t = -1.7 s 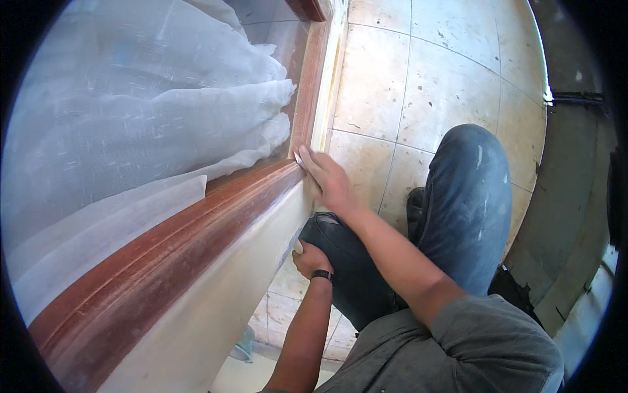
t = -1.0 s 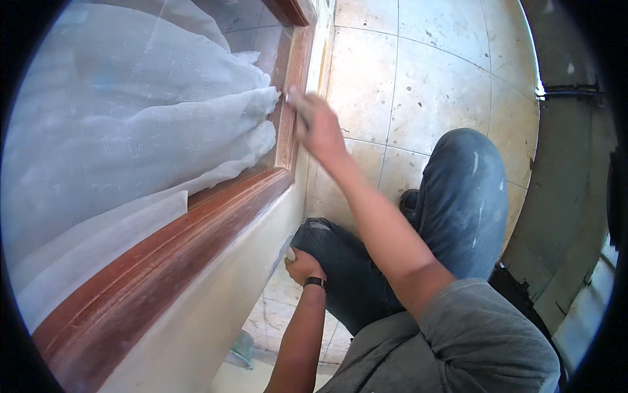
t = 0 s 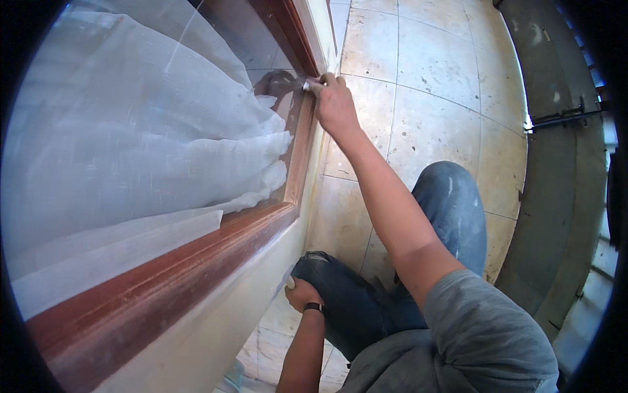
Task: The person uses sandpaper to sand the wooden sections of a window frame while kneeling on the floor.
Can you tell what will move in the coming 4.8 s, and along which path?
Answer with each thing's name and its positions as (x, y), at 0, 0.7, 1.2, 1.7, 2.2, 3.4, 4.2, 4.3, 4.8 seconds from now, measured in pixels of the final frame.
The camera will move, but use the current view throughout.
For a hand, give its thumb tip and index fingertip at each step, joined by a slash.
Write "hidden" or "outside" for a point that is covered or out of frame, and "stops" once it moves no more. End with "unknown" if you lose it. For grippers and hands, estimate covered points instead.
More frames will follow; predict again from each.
reddish-brown sandpaper piece: (309, 85) (303, 139) (310, 118) (350, 177) (343, 214) (344, 211) (365, 210) (365, 210) (357, 208)
small flat wooden block: (290, 282) (295, 273) (294, 273) (294, 269) (320, 257) (326, 222) (347, 215) stops
left hand: (288, 277)/(292, 286) (293, 272)/(295, 280) (294, 272)/(296, 278) (299, 272)/(293, 280) (320, 258)/(326, 248) (320, 232)/(332, 215) (336, 219)/(329, 214) (337, 219)/(330, 213) (336, 222)/(333, 218)
right hand: (316, 102)/(312, 98) (315, 148)/(300, 134) (321, 135)/(306, 119) (348, 173)/(345, 173) (346, 208)/(344, 203) (350, 218)/(356, 209) (372, 213)/(365, 186) (371, 213)/(365, 185) (358, 210)/(352, 195)

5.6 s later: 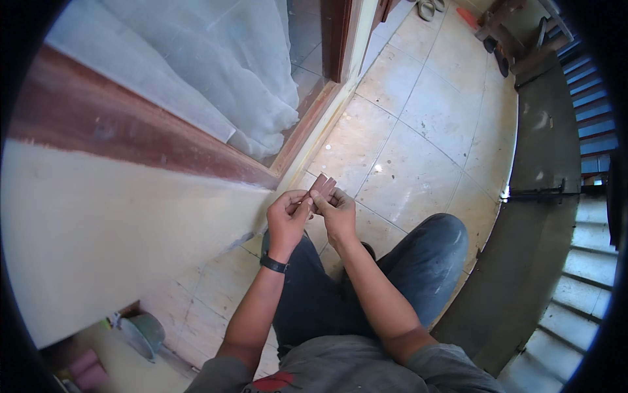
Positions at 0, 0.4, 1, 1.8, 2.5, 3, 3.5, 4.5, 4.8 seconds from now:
reddish-brown sandpaper piece: (322, 189) (316, 132) (303, 126) (332, 99) (300, 133) (330, 101) (320, 114) (312, 117) (296, 140)
small flat wooden block: (312, 196) (303, 146) (291, 143) (318, 115) (288, 151) (318, 118) (306, 131) (298, 136) (283, 160)
left hand: (306, 201)/(303, 193) (296, 239)/(289, 232) (305, 239)/(291, 231) (314, 240)/(296, 225) (306, 242)/(287, 223) (313, 243)/(292, 223) (308, 243)/(288, 222) stops
right hand: (312, 192)/(313, 191) (306, 133)/(316, 134) (294, 125)/(308, 128) (322, 101)/(334, 104) (298, 121)/(310, 127) (324, 96)/(336, 102) (313, 107)/(324, 118) (305, 116)/(316, 123) (293, 137)/(303, 139)

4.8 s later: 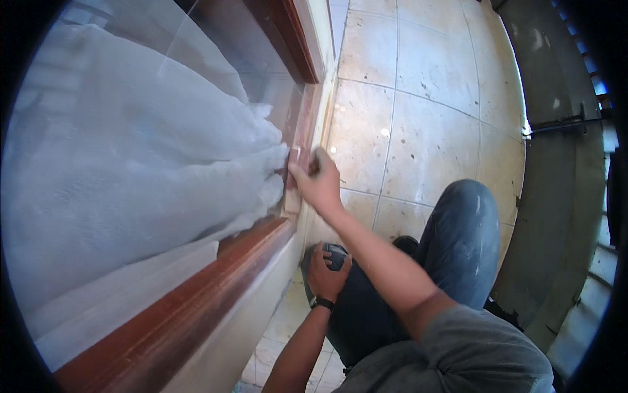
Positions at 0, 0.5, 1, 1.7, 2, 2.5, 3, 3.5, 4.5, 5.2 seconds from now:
reddish-brown sandpaper piece: (298, 165) (319, 114) (321, 102) (306, 131) (305, 152) (355, 161) (319, 108) (318, 118) (320, 111) (317, 125)
small flat wooden block: (293, 193) (309, 140) (314, 128) (299, 158) (300, 179) (341, 180) (313, 138) (311, 144) (327, 138) (320, 173)
left hand: (346, 259)/(319, 243) (352, 258)/(323, 242) (353, 260)/(325, 242) (346, 259)/(318, 242) (348, 260)/(319, 243) (359, 264)/(330, 243) (361, 260)/(333, 238) (355, 258)/(328, 237) (355, 260)/(327, 240) (353, 254)/(327, 236)
right hand: (294, 164)/(306, 160) (308, 118)/(325, 122) (312, 103)/(328, 107) (296, 132)/(311, 136) (295, 144)/(311, 148) (355, 159)/(357, 167) (312, 106)/(325, 120) (310, 112)/(321, 124) (318, 104)/(322, 117) (309, 126)/(329, 132)

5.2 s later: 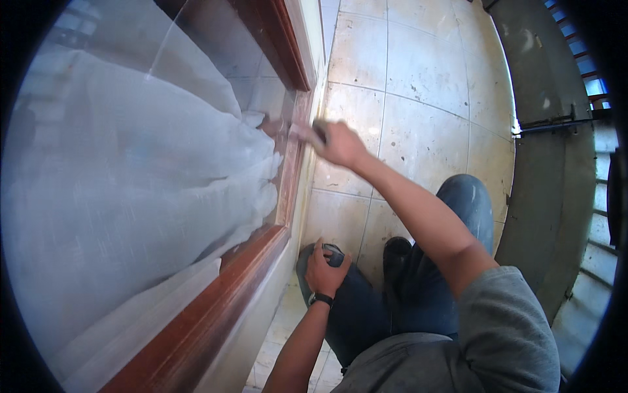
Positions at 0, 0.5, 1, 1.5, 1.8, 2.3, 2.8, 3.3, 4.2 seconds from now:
reddish-brown sandpaper piece: (304, 133) (290, 200) (291, 215) (296, 211) (289, 209) (289, 213) (291, 214) (291, 211) (296, 191)
small flat wooden block: (308, 180) (304, 206) (305, 222) (304, 214) (303, 210) (303, 214) (304, 216) (305, 211) (313, 192)
right hand: (297, 134)/(317, 139) (286, 200)/(300, 195) (288, 220)/(302, 216) (288, 209)/(305, 207) (286, 216)/(301, 213) (292, 221)/(301, 210) (298, 228)/(297, 210) (292, 216)/(296, 198) (294, 203)/(291, 187)

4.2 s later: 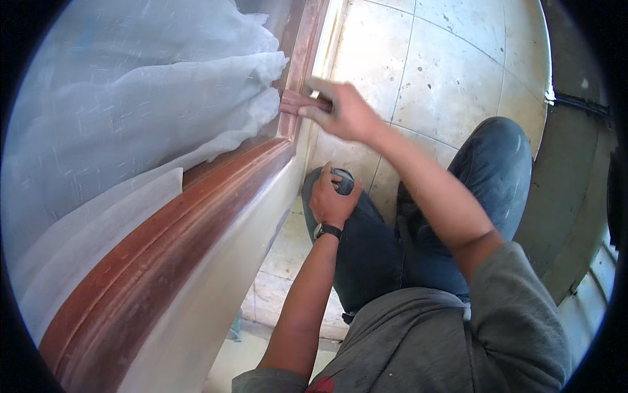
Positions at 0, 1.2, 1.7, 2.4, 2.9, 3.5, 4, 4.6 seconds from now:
reddish-brown sandpaper piece: (298, 104) (292, 111) (299, 92) (293, 108) (294, 100) (298, 79) (308, 57) (311, 26)
small flat wooden block: (319, 106) (312, 112) (319, 97) (315, 110) (316, 104) (321, 82) (331, 62) (332, 31)
right hand: (294, 119)/(292, 100) (297, 121)/(301, 107) (301, 118)/(299, 108) (299, 122)/(296, 105) (299, 126)/(298, 111) (304, 87)/(302, 72) (309, 69)/(310, 52) (313, 34)/(319, 26)

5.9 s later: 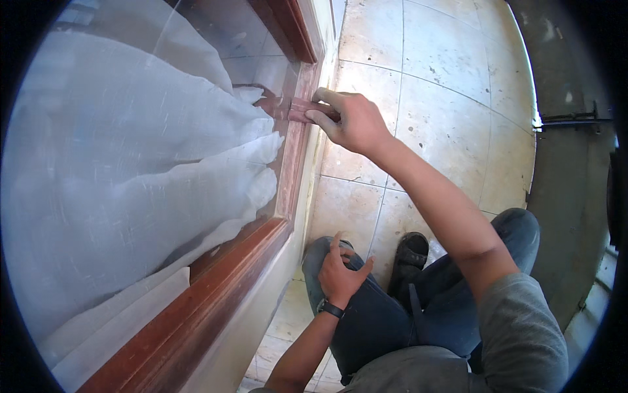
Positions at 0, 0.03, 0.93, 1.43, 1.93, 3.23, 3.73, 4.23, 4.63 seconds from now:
reddish-brown sandpaper piece: (306, 111) (302, 114) (387, 111) (374, 161) (313, 136) (306, 130) (312, 92) (291, 209) (288, 217)
small flat wooden block: (326, 114) (322, 118) (396, 126) (384, 169) (322, 148) (312, 149) (320, 112) (309, 225) (308, 231)
left hand: (367, 260)/(334, 236) (367, 260)/(333, 236) (359, 263)/(328, 240) (360, 266)/(332, 243) (355, 260)/(326, 242) stops
right hand: (303, 137)/(308, 127) (303, 139)/(307, 129) (388, 117)/(388, 114) (364, 176)/(366, 161) (323, 145)/(291, 134) (303, 118)/(308, 108) (302, 111)/(305, 96) (296, 189)/(299, 179) (294, 217)/(290, 200)

